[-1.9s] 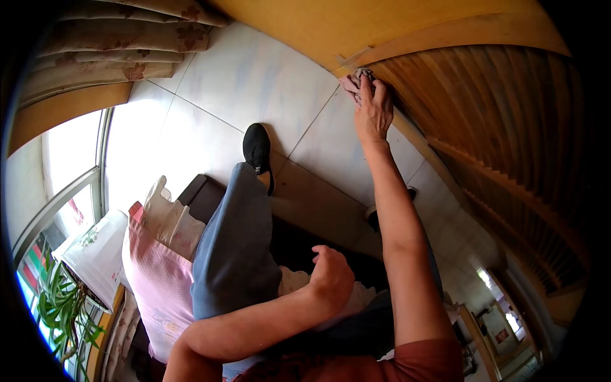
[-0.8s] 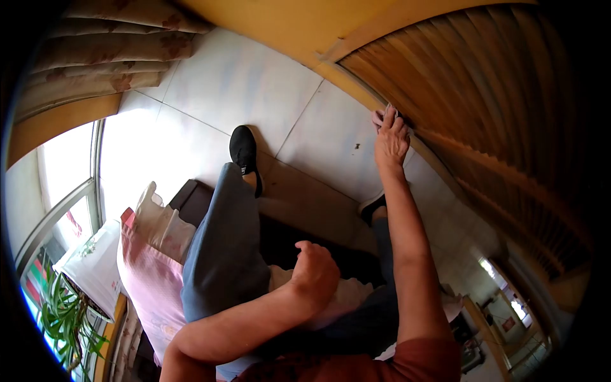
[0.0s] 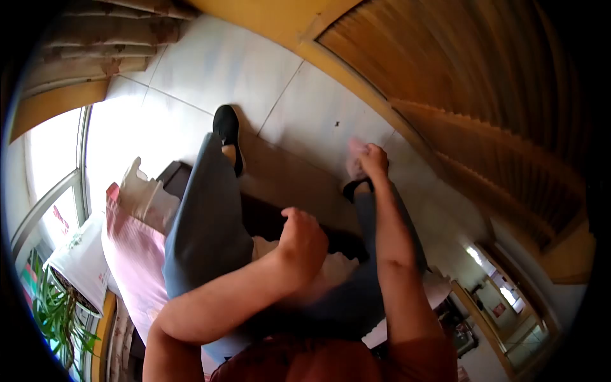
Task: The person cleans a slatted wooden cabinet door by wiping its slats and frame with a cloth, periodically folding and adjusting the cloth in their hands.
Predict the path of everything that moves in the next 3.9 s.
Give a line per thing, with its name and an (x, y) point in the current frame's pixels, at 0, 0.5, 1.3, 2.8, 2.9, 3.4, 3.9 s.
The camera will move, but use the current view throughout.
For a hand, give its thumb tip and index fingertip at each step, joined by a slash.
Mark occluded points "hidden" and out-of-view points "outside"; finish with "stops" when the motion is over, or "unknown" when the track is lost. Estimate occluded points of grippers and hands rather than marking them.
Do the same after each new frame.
pale pink cleaning cloth: (356, 157) (376, 120) (374, 95) (309, 66) (314, 53) (308, 52) (359, 87)
right hand: (360, 151)/(363, 148) (377, 114)/(383, 112) (370, 90)/(386, 90) (306, 74)/(312, 57) (314, 63)/(319, 44) (310, 60)/(320, 39) (358, 92)/(365, 71)

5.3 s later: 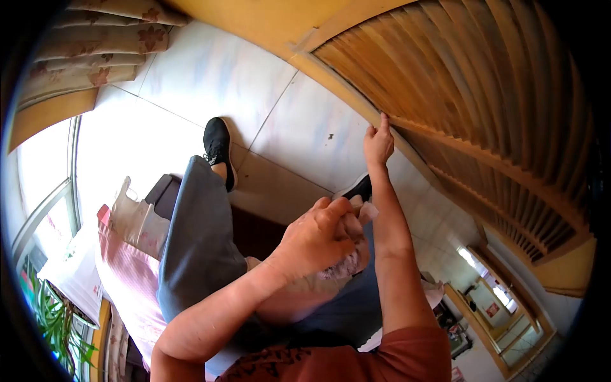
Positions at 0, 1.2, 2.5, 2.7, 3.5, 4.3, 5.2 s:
pale pink cleaning cloth: (351, 239) (337, 237) (337, 238) (328, 231) (337, 230) (325, 99) (298, 70)
left hand: (346, 241)/(347, 210) (330, 249)/(332, 217) (330, 252)/(333, 218) (322, 246)/(326, 212) (324, 246)/(330, 212) (335, 220)/(320, 171) (328, 223)/(325, 193)
right hand: (372, 125)/(381, 113) (342, 81)/(348, 82) (331, 77)/(339, 74) (320, 68)/(327, 66) (296, 92)/(297, 92) (331, 93)/(337, 80) (301, 73)/(304, 59)

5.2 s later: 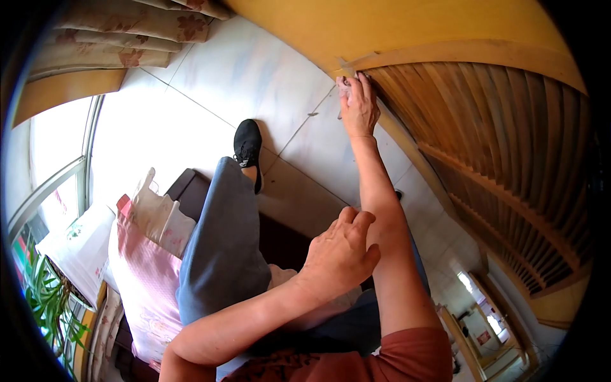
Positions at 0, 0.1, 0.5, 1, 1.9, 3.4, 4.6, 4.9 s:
pale pink cleaning cloth: (346, 88) (349, 90) (383, 126) (409, 143) (359, 102) (407, 140) (387, 289) (373, 333)
left hand: (369, 245)/(368, 217) (370, 245)/(369, 218) (373, 248)/(374, 221) (373, 250)/(375, 225) (373, 252)/(375, 230) (376, 258)/(379, 235) (344, 274)/(341, 263) (374, 328)/(374, 298)
right hand: (347, 91)/(352, 78) (347, 94)/(355, 81) (381, 127)/(390, 117) (397, 152)/(403, 143) (364, 115)/(366, 97) (396, 147)/(410, 134) (330, 219)/(329, 205) (382, 334)/(389, 326)

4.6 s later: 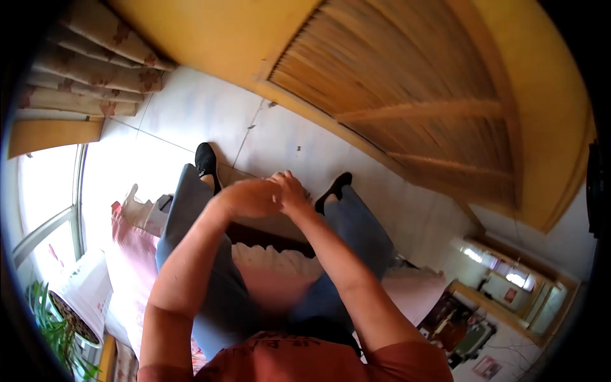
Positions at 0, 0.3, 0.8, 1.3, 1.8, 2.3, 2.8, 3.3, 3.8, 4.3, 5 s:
pale pink cleaning cloth: (329, 222) (331, 265) (352, 309) (373, 242) (386, 233) (392, 295) (376, 221) (328, 211) (328, 214) stops
left hand: (278, 208)/(277, 204) (318, 247)/(313, 225) (351, 310)/(356, 293) (370, 228)/(375, 226) (382, 222)/(389, 217) (394, 290)/(393, 275) (381, 205)/(371, 196) (353, 208)/(347, 191) (354, 208)/(348, 193) (352, 213)/(348, 197) (354, 215)/(348, 198)
right hand: (270, 186)/(266, 176) (340, 263)/(339, 249) (388, 302)/(385, 292) (377, 212)/(373, 197) (393, 226)/(389, 213) (420, 263)/(418, 255) (362, 168)/(359, 155) (329, 123)/(328, 113) (332, 120)/(329, 116) (326, 135)/(325, 121) (328, 129)/(328, 125)

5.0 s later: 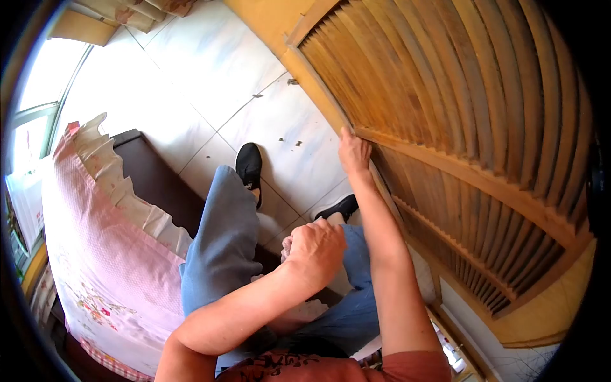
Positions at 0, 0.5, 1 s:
pale pink cleaning cloth: (288, 248) (349, 190) (323, 196)
left hand: (322, 260)/(325, 237) (352, 229)/(346, 200) (340, 247)/(338, 229)
right hand: (342, 138)/(343, 133) (372, 170)/(355, 163) (337, 163)/(324, 162)

